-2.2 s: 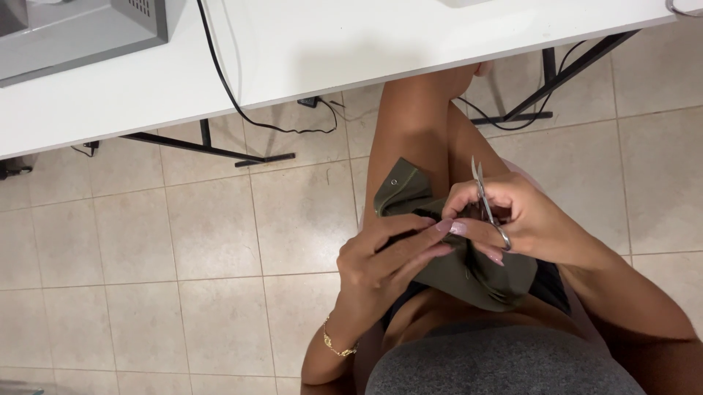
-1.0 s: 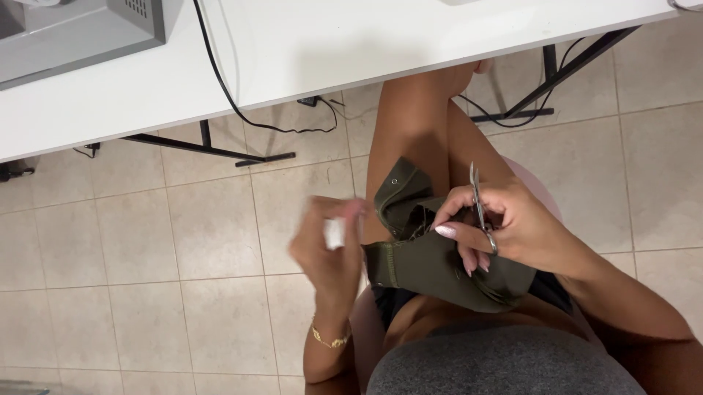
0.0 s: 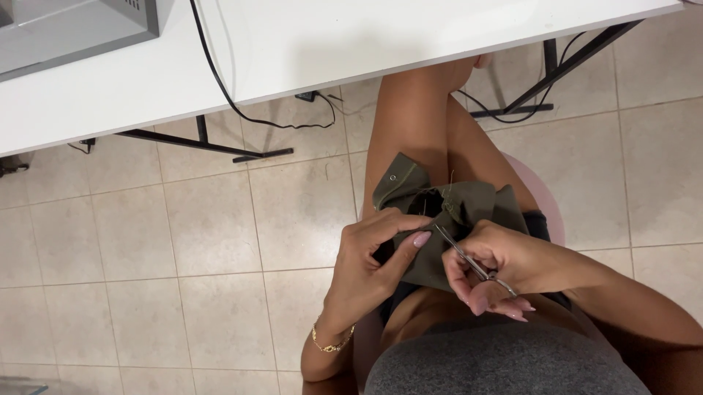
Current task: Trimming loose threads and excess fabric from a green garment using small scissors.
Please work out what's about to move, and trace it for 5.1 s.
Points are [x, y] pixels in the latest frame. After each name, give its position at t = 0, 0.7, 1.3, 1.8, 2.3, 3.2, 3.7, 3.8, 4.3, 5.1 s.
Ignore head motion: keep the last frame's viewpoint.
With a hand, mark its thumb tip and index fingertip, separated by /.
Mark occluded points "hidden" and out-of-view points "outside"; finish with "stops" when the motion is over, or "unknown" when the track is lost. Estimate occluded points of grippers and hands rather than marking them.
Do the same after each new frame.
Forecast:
olive green garment: [448, 219] [448, 238] [444, 241] [444, 236] [446, 212] stops
small metal scissors: [470, 261] [519, 212] [485, 205] [509, 184] [449, 268] [452, 268] [453, 267] [451, 270] [455, 269] [457, 270]
left hand: [427, 234]/[435, 225] [428, 238]/[438, 225] [374, 197]/[370, 195] [413, 254]/[407, 232] [407, 238]/[412, 224] [411, 241]/[418, 227] [414, 242]/[420, 227] [414, 240]/[420, 226] stops
right hand: [463, 317]/[475, 302] [461, 230]/[455, 187] [443, 228]/[446, 207] [462, 206]/[465, 192] [431, 324]/[425, 304] [432, 314]/[429, 308] [438, 312]/[430, 307] [435, 316]/[432, 313] [440, 314]/[434, 311] [443, 316]/[438, 314]

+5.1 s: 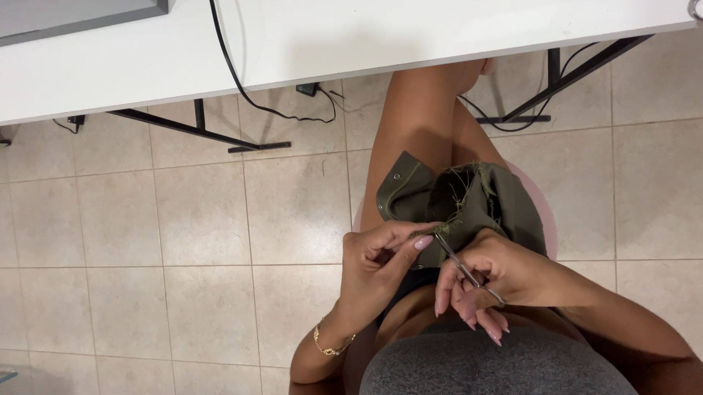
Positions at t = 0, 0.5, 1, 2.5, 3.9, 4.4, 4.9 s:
left hand: [428, 239]/[436, 224] [426, 239]/[437, 225] [431, 244]/[440, 230] [431, 241]/[446, 226] [431, 244]/[448, 228] stops
right hand: [450, 313]/[442, 312] [447, 294]/[443, 303] [454, 307]/[443, 312] [467, 316]/[446, 319] [457, 313]/[442, 317] [456, 290]/[448, 307] [462, 303]/[446, 317]

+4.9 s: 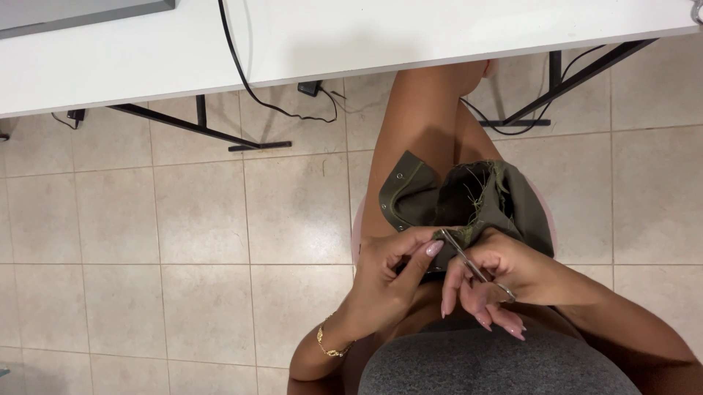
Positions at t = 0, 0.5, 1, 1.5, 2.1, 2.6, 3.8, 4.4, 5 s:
olive green garment: [466, 208] [466, 209] [466, 208] [467, 209] [461, 210] [449, 213] [440, 217] stops
small metal scissors: [472, 267] [470, 270] [469, 264] [469, 269] [502, 239] [484, 228] [483, 226] [480, 234] [478, 235]
left hand: [437, 244]/[457, 227] [434, 239]/[455, 224] [436, 244]/[456, 235] [434, 241]/[456, 225] [434, 241]/[457, 231] [437, 241]/[438, 225] [347, 195]/[349, 204] [423, 237]/[421, 237] [398, 231]/[389, 250]
right hand: [467, 300]/[449, 315] [466, 313]/[446, 315] [450, 301]/[448, 311] [466, 311]/[449, 316] [489, 282]/[462, 286] [444, 248]/[449, 225] [442, 251]/[447, 231] [439, 259]/[442, 236] [438, 258]/[443, 238]

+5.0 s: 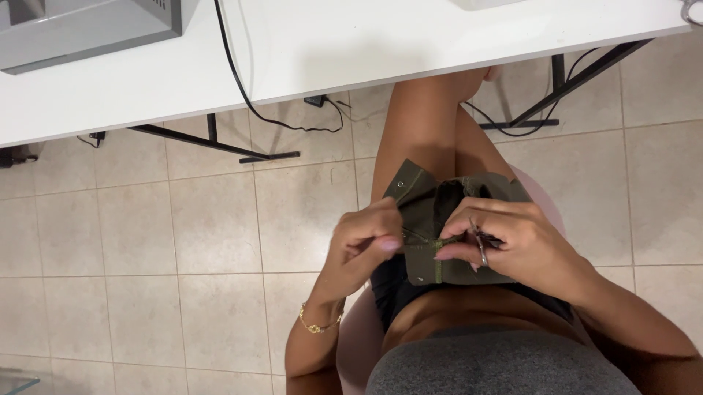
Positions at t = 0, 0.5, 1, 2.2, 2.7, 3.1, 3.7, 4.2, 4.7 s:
olive green garment: [439, 219] [436, 222] [442, 222] [492, 214] [483, 224] [495, 203] [517, 189] [529, 212] [541, 224]
small metal scissors: [479, 238] [469, 244] [486, 235] [627, 188] [609, 145] [667, 137] [652, 187] outside outside
left hand: [396, 236]/[390, 255] [395, 220]/[391, 235] [221, 222]/[226, 240] [478, 184]/[474, 170] [493, 179]/[511, 169] [534, 158]/[542, 160] [569, 144]/[577, 153] [604, 173]/[584, 192] [640, 195]/[641, 200]
right hand: [440, 262]/[444, 242] [432, 255]/[439, 242] [449, 243]/[455, 230] [549, 169]/[578, 148] [540, 145]/[552, 126] [624, 96]/[642, 94] [579, 180]/[626, 159] outside [662, 190]/[664, 189]

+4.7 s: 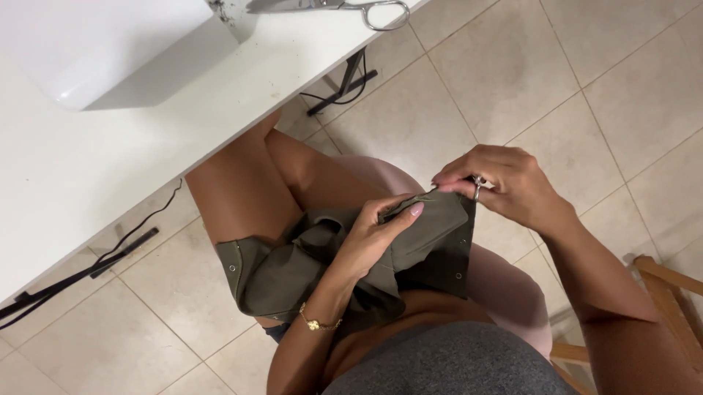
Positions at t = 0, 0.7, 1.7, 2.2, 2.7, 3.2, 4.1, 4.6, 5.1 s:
olive green garment: [368, 272] [366, 275] [370, 278] [378, 277] [377, 278] [376, 279] [379, 276] [374, 277] [357, 259]
small metal scissors: [479, 184] [501, 179] [561, 132] [506, 214] [522, 215] [518, 211] [598, 167] [529, 220] [533, 230]
left hand: [426, 204]/[433, 196] [426, 208]/[436, 204] [424, 214]/[436, 198] [435, 215]/[452, 198] [433, 215]/[444, 202] [435, 216]/[446, 201] [436, 224]/[454, 209] [439, 231]/[456, 212] [464, 233]/[471, 223]
right hand: [438, 192]/[439, 190] [459, 181]/[460, 176] [519, 122]/[541, 96] [460, 207]/[459, 201] [481, 207]/[479, 202] [479, 197]/[482, 196] [541, 159]/[551, 155] [473, 223]/[483, 211] [477, 245]/[484, 226]

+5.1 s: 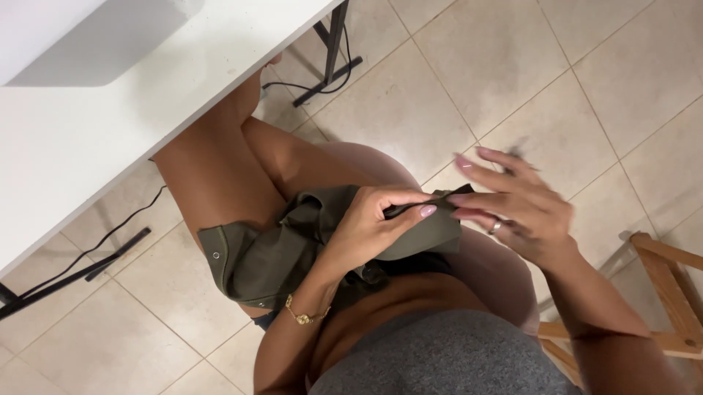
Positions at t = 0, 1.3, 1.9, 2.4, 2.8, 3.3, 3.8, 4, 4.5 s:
olive green garment: [330, 241] [326, 243] [318, 244] [315, 250] [313, 249] [303, 248] [331, 247] [330, 247] [324, 249]
small metal scissors: [505, 203] [490, 208] [487, 230] [497, 268] [501, 277] [500, 289] [497, 232] [491, 226] [492, 257]
left hand: [435, 209]/[444, 200] [439, 217]/[449, 205] [429, 222]/[434, 206] [435, 237]/[440, 236] [410, 218]/[413, 219] [396, 214]/[388, 219] [133, 306]/[81, 291] [285, 256]/[288, 233] [424, 247]/[418, 244]
right hand: [452, 222]/[456, 201] [452, 197]/[454, 198] [436, 233]/[441, 216] [460, 251]/[446, 238] [464, 254]/[452, 243] [463, 259]/[450, 252] [448, 230]/[459, 225] [443, 224]/[455, 222] [453, 261]/[440, 248]

